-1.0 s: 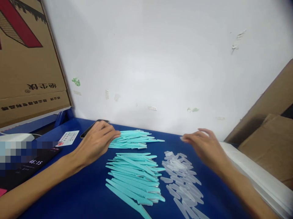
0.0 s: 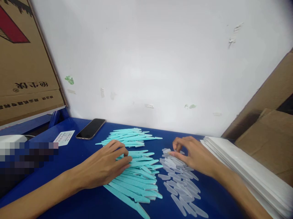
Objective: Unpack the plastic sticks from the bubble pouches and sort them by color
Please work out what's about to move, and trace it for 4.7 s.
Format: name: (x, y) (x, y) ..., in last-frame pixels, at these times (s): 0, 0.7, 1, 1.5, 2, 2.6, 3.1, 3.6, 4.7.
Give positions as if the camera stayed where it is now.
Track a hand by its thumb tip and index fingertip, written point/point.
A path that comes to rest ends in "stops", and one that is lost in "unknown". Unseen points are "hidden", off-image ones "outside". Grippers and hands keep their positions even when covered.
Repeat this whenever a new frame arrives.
teal plastic stick: hidden hidden hidden hidden hidden (127, 145) (127, 145) (127, 144) (137, 151)
left hand: (127, 162)/(132, 161) (120, 147)/(126, 133) (121, 148)/(125, 146) (118, 144)/(120, 142) (119, 144)/(119, 143) (117, 144)/(115, 147) (110, 146)/(112, 149) (100, 145)/(116, 144) (111, 152)/(131, 147)
right hand: (170, 152)/(175, 152) (172, 145)/(178, 146) (171, 146)/(175, 148) (169, 148)/(173, 149) (168, 149)/(172, 150) (168, 150)/(170, 151) (167, 150)/(167, 151) (167, 149)/(166, 148) (154, 156)/(149, 150)

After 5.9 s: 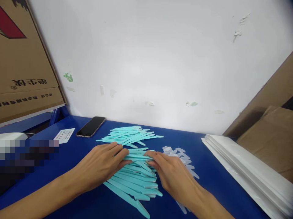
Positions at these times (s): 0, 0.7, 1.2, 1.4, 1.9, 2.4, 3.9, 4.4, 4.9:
teal plastic stick: (136, 157) (136, 160) (137, 162) (128, 144) hidden hidden hidden hidden hidden
clear plastic cap: (150, 159) (152, 161) (153, 162) (167, 147) (173, 140) (175, 144) (180, 147) (180, 147) hidden
left hand: (131, 161)/(125, 158) (126, 163)/(119, 168) (126, 165)/(117, 173) (117, 149)/(108, 157) (121, 156)/(114, 163) (124, 160)/(119, 169) (121, 167)/(125, 165) (123, 163)/(125, 164) (124, 162)/(126, 162)
right hand: (152, 162)/(142, 155) (155, 163)/(147, 168) (154, 164)/(159, 181) (170, 147)/(169, 155) (174, 143)/(170, 145) (177, 143)/(172, 144) (183, 141)/(180, 141) (181, 140)/(178, 141) (179, 140)/(175, 141)

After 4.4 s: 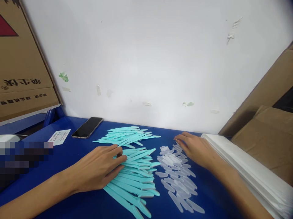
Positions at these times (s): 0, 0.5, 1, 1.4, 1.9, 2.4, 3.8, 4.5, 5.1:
teal plastic stick: (146, 137) (146, 137) (146, 137) (146, 137) (146, 137) (146, 137) (146, 137) (146, 137) (135, 144)
left hand: (120, 164)/(122, 165) (121, 163)/(123, 162) (119, 156)/(122, 158) (119, 157)/(122, 158) (119, 156)/(123, 158) (118, 156)/(122, 158) (120, 156)/(126, 149) (112, 142)/(120, 128) (113, 144)/(122, 132)
right hand: (178, 139)/(175, 140) (176, 140)/(172, 141) (168, 145)/(165, 142) (169, 143)/(172, 145) (170, 143)/(173, 147) (169, 143)/(173, 147) (169, 145)/(169, 147) (152, 140)/(149, 129) (153, 141)/(150, 140)

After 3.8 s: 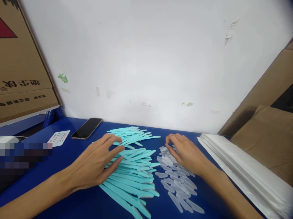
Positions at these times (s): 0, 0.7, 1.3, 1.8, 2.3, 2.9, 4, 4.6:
teal plastic stick: (146, 137) (146, 137) (134, 145) (137, 139) (130, 151) (131, 165) (124, 166) (123, 166)
clear plastic cap: hidden hidden hidden hidden hidden (148, 163) (141, 166) (142, 166)
left hand: (120, 157)/(126, 150) (112, 143)/(120, 129) (112, 145)/(121, 133) (109, 147)/(120, 135) (123, 164)/(137, 148) (107, 171)/(127, 163) (124, 169)/(130, 166) (122, 166)/(130, 168)
right hand: (169, 145)/(169, 147) (151, 141)/(149, 130) (153, 142)/(150, 140) (165, 139)/(154, 136) (152, 165)/(141, 160) (151, 156)/(140, 146) (140, 169)/(135, 161) (144, 162)/(143, 175)

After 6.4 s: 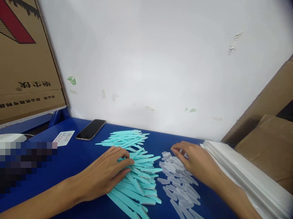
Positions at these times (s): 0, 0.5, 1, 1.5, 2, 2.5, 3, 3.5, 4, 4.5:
pile of capped teal plastic sticks: (136, 181) (136, 181) (134, 182) (134, 182) (134, 182) (133, 185) (133, 186) (132, 190) (130, 185) (125, 185)
left hand: (127, 168)/(135, 166) (126, 170)/(136, 156) (127, 169)/(136, 155) (128, 167)/(137, 156) (129, 170)/(138, 157) (128, 171)/(136, 158) (129, 176)/(136, 160) (129, 176)/(134, 158) (126, 171)/(133, 155) (119, 159)/(121, 162)
right hand: (174, 149)/(171, 151) (154, 167)/(147, 155) (146, 182)/(139, 165) (147, 176)/(143, 152) (146, 169)/(142, 151) (138, 194)/(140, 156) (132, 215)/(137, 159) outside/(132, 164) (133, 213)/(137, 160) (134, 214)/(138, 159)

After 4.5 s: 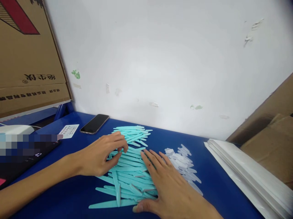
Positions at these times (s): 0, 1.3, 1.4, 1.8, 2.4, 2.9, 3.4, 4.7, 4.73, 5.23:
left hand: (122, 153)/(125, 156) (131, 163)/(141, 151) (130, 165)/(140, 150) (131, 170)/(143, 154) (132, 167)/(141, 158) (131, 164)/(140, 154) (125, 143)/(126, 137) (137, 137)/(133, 128) (137, 137)/(133, 128) (133, 137)/(134, 131)
right hand: (137, 206)/(141, 154) (138, 202)/(142, 154) (138, 202)/(141, 154) (139, 201)/(142, 153) (136, 201)/(138, 156) (154, 163)/(149, 143) (161, 154)/(155, 148) (160, 155)/(154, 153) (160, 155)/(154, 153) (159, 156)/(153, 157)

